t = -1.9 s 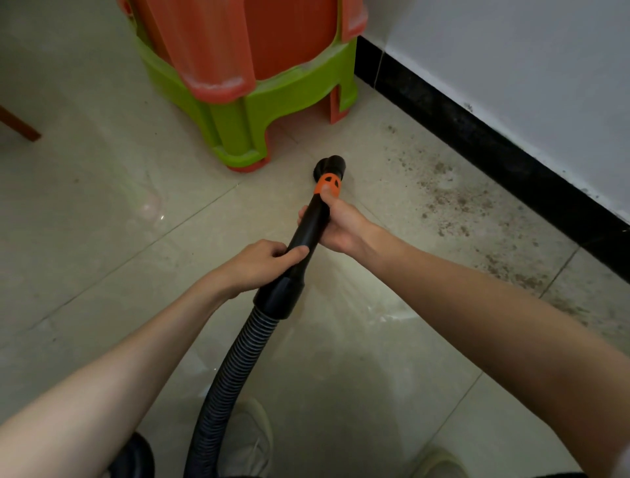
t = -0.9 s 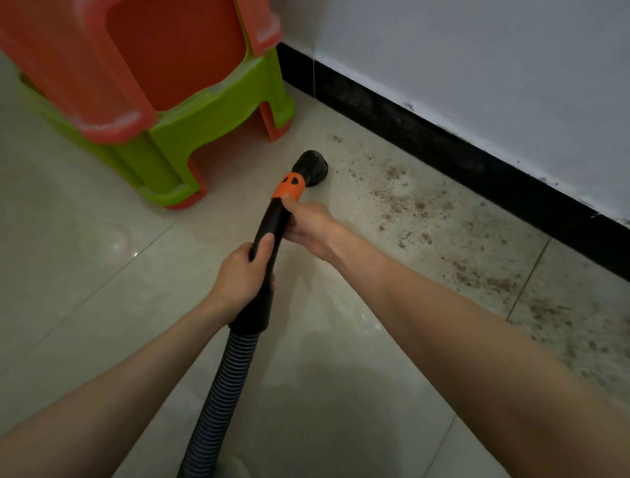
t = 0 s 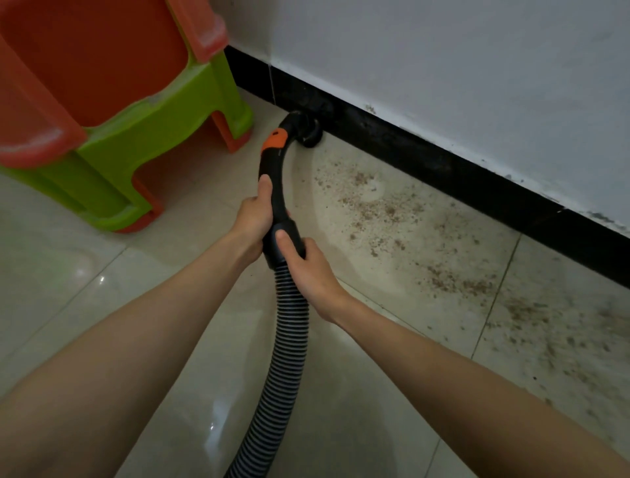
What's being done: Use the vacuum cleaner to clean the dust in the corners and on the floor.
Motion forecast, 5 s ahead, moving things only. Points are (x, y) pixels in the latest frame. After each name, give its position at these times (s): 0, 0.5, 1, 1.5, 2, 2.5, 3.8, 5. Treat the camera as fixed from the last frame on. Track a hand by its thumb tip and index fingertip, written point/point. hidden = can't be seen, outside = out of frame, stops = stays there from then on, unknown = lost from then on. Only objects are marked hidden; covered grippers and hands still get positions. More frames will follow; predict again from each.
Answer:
black vacuum hose with orange-collared handle and brush nozzle: (278, 215) (293, 203) (331, 219) (347, 241) (341, 230) (276, 216) (340, 225) (285, 245)
left hand: (264, 176)/(285, 207) (282, 157)/(296, 182) (321, 169)/(334, 198) (342, 196)/(350, 222) (332, 178)/(339, 204) (266, 169)/(275, 195) (330, 175)/(332, 199) (273, 193)/(275, 214)
right hand: (276, 229)/(280, 246) (282, 218)/(298, 227) (317, 246)/(341, 247) (335, 263)/(351, 265) (328, 251)/(346, 249) (265, 234)/(282, 241) (328, 239)/(339, 246) (275, 264)/(287, 269)

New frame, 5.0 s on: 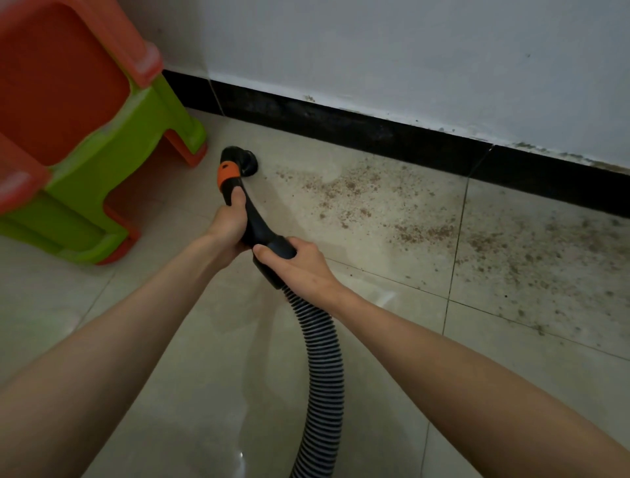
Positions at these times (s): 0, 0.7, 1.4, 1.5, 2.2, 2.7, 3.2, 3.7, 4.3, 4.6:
black vacuum hose with orange-collared handle and brush nozzle: (259, 232) (296, 239) (307, 239) (291, 233) (281, 261) (326, 267) (288, 253) (269, 279) (328, 276) (282, 279)
left hand: (238, 189)/(245, 210) (283, 193)/(291, 216) (294, 186)/(302, 209) (277, 181)/(284, 204) (261, 207)/(268, 227) (312, 209)/(318, 230) (279, 205)/(286, 224) (252, 231)/(256, 247) (317, 222)/(328, 248) (272, 212)/(278, 245)
right hand: (252, 246)/(265, 250) (290, 256)/(303, 264) (303, 261)/(317, 264) (286, 252)/(300, 256) (280, 283)/(293, 291) (328, 283)/(336, 299) (284, 268)/(294, 281) (267, 297)/(283, 310) (319, 287)/(329, 308) (278, 294)/(294, 314)

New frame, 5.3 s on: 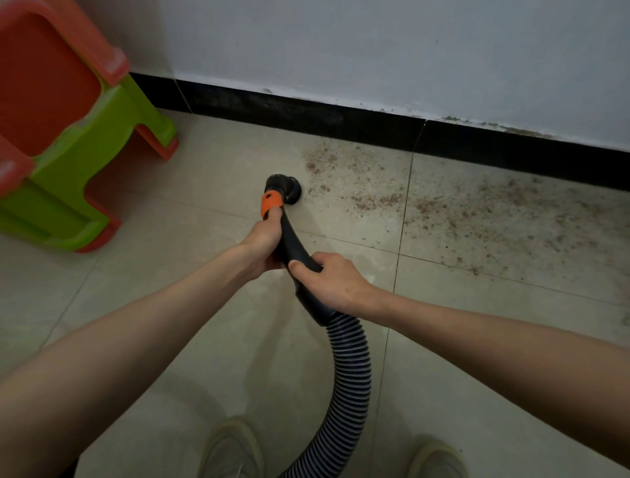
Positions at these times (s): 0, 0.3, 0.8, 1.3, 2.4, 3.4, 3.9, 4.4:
black vacuum hose with orange-collared handle and brush nozzle: (292, 251) (271, 263) (311, 284) (363, 304) (319, 257) (322, 193) (351, 202) (383, 210)
left hand: (279, 199)/(290, 228) (249, 220)/(257, 240) (289, 237)/(298, 259) (351, 258)/(357, 280) (305, 210)/(317, 228) (304, 150)/(311, 171) (334, 161)/(343, 179) (369, 167)/(371, 188)
right hand: (287, 257)/(301, 276) (271, 269)/(290, 289) (307, 289)/(321, 307) (355, 309)/(364, 337) (316, 270)/(328, 286) (318, 197)/(331, 213) (349, 208)/(359, 223) (384, 217)/(390, 233)

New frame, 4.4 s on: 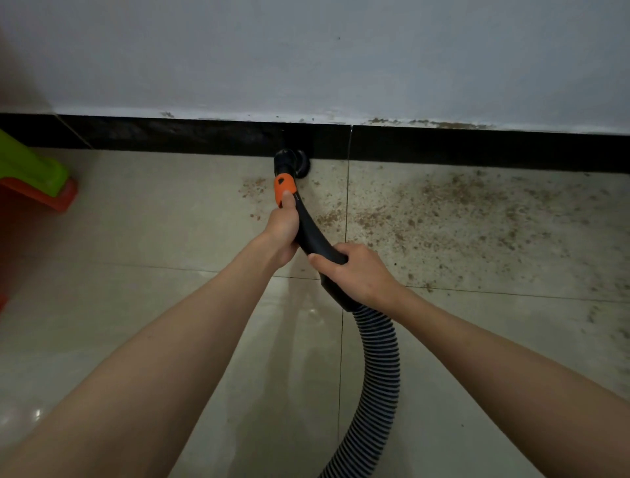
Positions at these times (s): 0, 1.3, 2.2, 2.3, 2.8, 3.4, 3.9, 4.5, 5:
black vacuum hose with orange-collared handle and brush nozzle: (312, 239) (218, 257) (302, 252) (303, 253) (220, 245) (242, 280) (301, 271) (249, 258) (239, 301)
left hand: (288, 192)/(301, 211) (195, 205)/(215, 226) (289, 196)/(302, 217) (291, 196)/(304, 218) (200, 192)/(212, 211) (226, 220)/(243, 242) (290, 214)/(302, 235) (234, 205)/(247, 223) (224, 241)/(241, 263)
right hand: (307, 253)/(321, 268) (201, 272)/(221, 289) (288, 263)/(302, 286) (289, 264)/(303, 287) (201, 257)/(219, 276) (226, 296)/(242, 321) (294, 282)/(308, 313) (237, 271)/(256, 300) (225, 320)/(248, 349)

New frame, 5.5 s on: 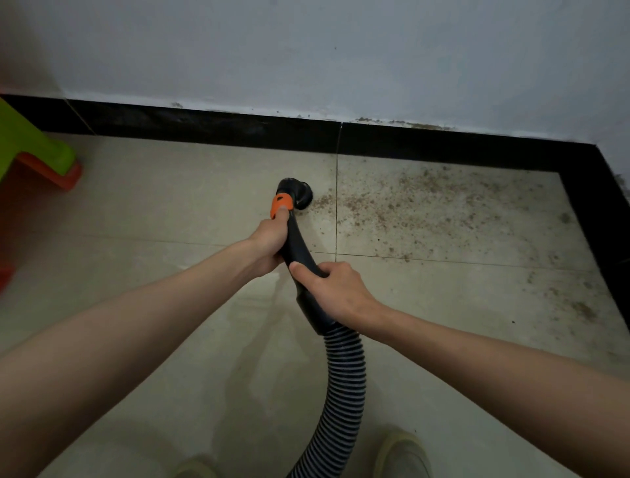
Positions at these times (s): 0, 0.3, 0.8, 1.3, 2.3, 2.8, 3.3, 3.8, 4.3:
black vacuum hose with orange-collared handle and brush nozzle: (298, 253) (319, 248) (271, 246) (279, 276) (313, 269) (281, 291) (330, 300) (328, 332) (369, 352)
left hand: (286, 205)/(293, 227) (308, 201)/(316, 221) (257, 197)/(261, 218) (260, 228)/(268, 247) (306, 219)/(311, 238) (268, 234)/(274, 254) (325, 241)/(328, 267) (318, 277)/(323, 300) (365, 300)/(366, 324)
right hand: (290, 260)/(309, 288) (313, 253)/(325, 281) (268, 253)/(286, 278) (278, 288)/(300, 313) (303, 278)/(314, 293) (273, 296)/(292, 322) (324, 307)/(337, 335) (326, 342)/(334, 370) (365, 354)/(368, 382)

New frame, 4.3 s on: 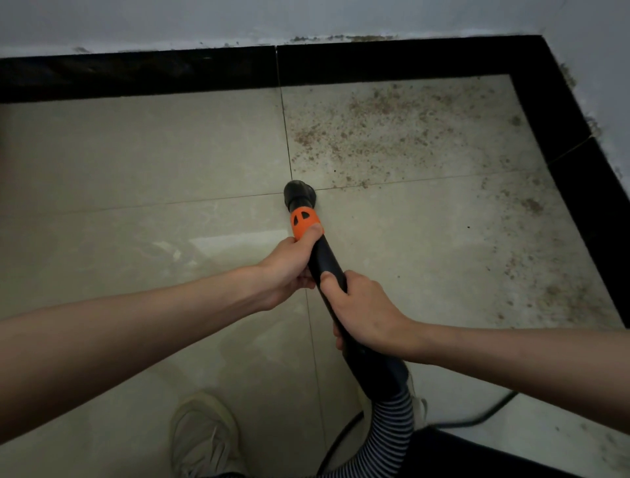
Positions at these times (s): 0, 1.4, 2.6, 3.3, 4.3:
black vacuum hose with orange-collared handle and brush nozzle: (327, 270) (272, 158) (305, 157) (322, 151) (311, 168)
left hand: (318, 224)/(323, 248) (250, 100)/(264, 130) (279, 110)/(286, 136) (303, 100)/(301, 128) (300, 119)/(303, 143)
right hand: (320, 271)/(328, 296) (264, 167)/(272, 177) (305, 167)/(323, 176) (322, 156)/(332, 172) (312, 177)/(321, 194)

